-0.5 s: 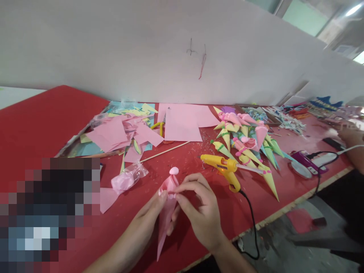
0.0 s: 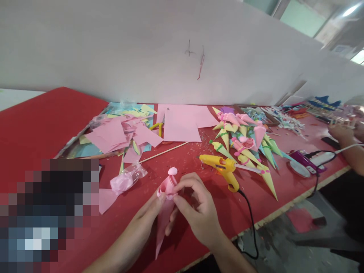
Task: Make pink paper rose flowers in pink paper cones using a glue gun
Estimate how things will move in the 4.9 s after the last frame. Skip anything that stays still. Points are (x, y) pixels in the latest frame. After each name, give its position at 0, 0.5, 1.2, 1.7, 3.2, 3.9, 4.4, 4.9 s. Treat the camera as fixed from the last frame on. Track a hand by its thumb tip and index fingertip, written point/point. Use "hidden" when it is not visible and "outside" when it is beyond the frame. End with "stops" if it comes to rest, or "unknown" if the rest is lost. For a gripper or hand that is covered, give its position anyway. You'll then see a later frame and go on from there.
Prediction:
pink paper cone with swirl top: (166, 206) (164, 195) (169, 184) (166, 177) (177, 171) stops
clear plastic bag of pink clay: (127, 179) (127, 179) (127, 179) (127, 179) (145, 195) (157, 206) (159, 206) (148, 177)
left hand: (168, 192)/(172, 214) (164, 187)/(169, 186) (166, 182)/(160, 169) (160, 187)/(159, 167) (164, 206)/(153, 176) (170, 215)/(167, 188) (167, 211)/(168, 190) (154, 185)/(146, 163)
right hand: (176, 198)/(174, 194) (168, 207)/(175, 174) (176, 200)/(179, 174) (170, 202)/(173, 201) (171, 203)/(165, 200) (169, 206)/(163, 196) (176, 198)/(171, 200) (177, 200)/(178, 205)

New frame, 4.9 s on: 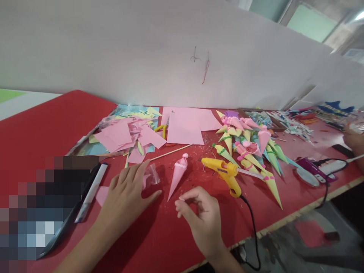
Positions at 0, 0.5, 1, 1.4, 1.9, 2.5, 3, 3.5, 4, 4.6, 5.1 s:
pink paper cone with swirl top: (179, 173) (179, 173) (178, 173) (173, 197) (175, 201) (173, 201) (171, 210) (175, 205) (174, 202) stops
clear plastic bag of pink clay: (151, 177) (144, 180) (135, 183) stops
left hand: (156, 186)/(150, 163) (174, 180)/(169, 161) (178, 175)/(177, 156) (179, 197)/(179, 181) (187, 209)/(186, 181) (185, 204)/(186, 182) (186, 213)/(190, 183) (186, 213)/(188, 183) (185, 209)/(184, 185) (184, 210)/(184, 180) (183, 209)/(184, 179)
right hand: (178, 201)/(179, 207) (179, 201)/(170, 203) (190, 203)/(182, 202) (193, 197)/(184, 193) (183, 198)/(175, 196) (187, 197)/(177, 194) (180, 206)/(174, 205) (182, 200)/(173, 198) (180, 200)/(172, 197) (181, 202)/(176, 204) (182, 201)/(179, 194)

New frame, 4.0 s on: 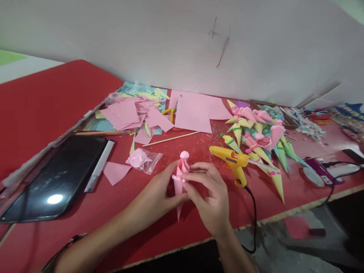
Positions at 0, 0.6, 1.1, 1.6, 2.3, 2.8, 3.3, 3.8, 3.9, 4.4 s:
pink paper cone with swirl top: (180, 183) (181, 183) (182, 183) (182, 183) (176, 172) (171, 177) stops
clear plastic bag of pink clay: (143, 160) (143, 160) (143, 160) (143, 160) (143, 160) (143, 160) (142, 167) (161, 185) (162, 186) (168, 199)
left hand: (189, 191)/(190, 169) (188, 191)/(190, 164) (187, 191)/(190, 163) (187, 192)/(191, 164) (178, 180)/(179, 158) (160, 179)/(162, 159) (151, 170)/(147, 167) (168, 183)/(173, 163) (164, 182)/(175, 160) (156, 188)/(188, 160)
right hand: (187, 182)/(180, 178) (187, 184)/(183, 185) (188, 183)/(186, 176) (188, 186)/(187, 178) (186, 185)/(182, 170) (183, 186)/(179, 170) (183, 190)/(177, 180) (174, 190)/(166, 183) (173, 189)/(164, 182) (167, 194)/(159, 195)

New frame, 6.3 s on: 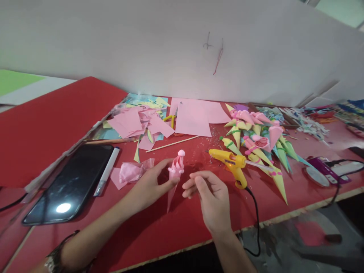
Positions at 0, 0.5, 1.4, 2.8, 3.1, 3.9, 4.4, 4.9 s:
pink paper cone with swirl top: (175, 176) (177, 179) (179, 184) (179, 187) (180, 187) (173, 177) (184, 204) (179, 199)
left hand: (179, 175)/(179, 161) (182, 180)/(183, 164) (185, 186)/(186, 167) (186, 191)/(189, 171) (187, 193)/(190, 172) (180, 183)/(182, 168) (181, 203)/(192, 177) (184, 207)/(191, 183)
right hand: (194, 176)/(192, 178) (190, 182)/(186, 184) (185, 185)/(180, 183) (184, 184)/(181, 181) (185, 186)/(182, 181) (179, 196)/(183, 167) (180, 202)/(168, 186) (181, 201)/(169, 187)

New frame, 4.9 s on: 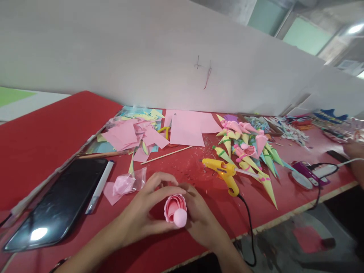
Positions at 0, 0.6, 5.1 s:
pink paper cone with swirl top: (176, 210) (166, 193) hidden
left hand: (180, 219)/(186, 193) (169, 190)/(175, 181) (135, 212)/(162, 205)
right hand: (178, 213)/(166, 200) (160, 227)/(160, 228) (208, 217)/(196, 220)

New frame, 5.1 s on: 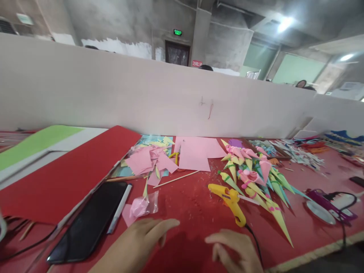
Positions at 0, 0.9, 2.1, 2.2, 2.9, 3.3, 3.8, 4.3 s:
pink paper sheet: (194, 155) (195, 156) (194, 202) (188, 203) (185, 201) (185, 216) (185, 219) (184, 225)
left hand: (152, 231)/(174, 227) (194, 171)/(196, 164) unknown
right hand: (215, 244)/(204, 246) (180, 242)/(173, 240) (197, 247)/(178, 213) (192, 235)/(182, 212) (178, 224)/(184, 201) (205, 221)/(201, 207) (195, 210)/(191, 205) (193, 213)/(191, 209)

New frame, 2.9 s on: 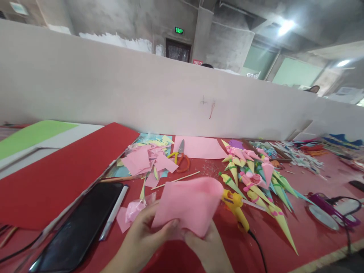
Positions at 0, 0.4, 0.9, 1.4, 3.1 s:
pink paper sheet: (188, 206) (188, 224) (188, 227) (187, 233) (188, 243)
left hand: (180, 217)/(179, 213) (183, 219)/(185, 211) (186, 227)/(187, 228) (186, 227)/(188, 233) (190, 230)/(194, 228)
right hand: (178, 230)/(185, 203) (208, 228)/(203, 211) (197, 215)/(192, 209) (195, 218)/(192, 213) (203, 217)/(193, 215)

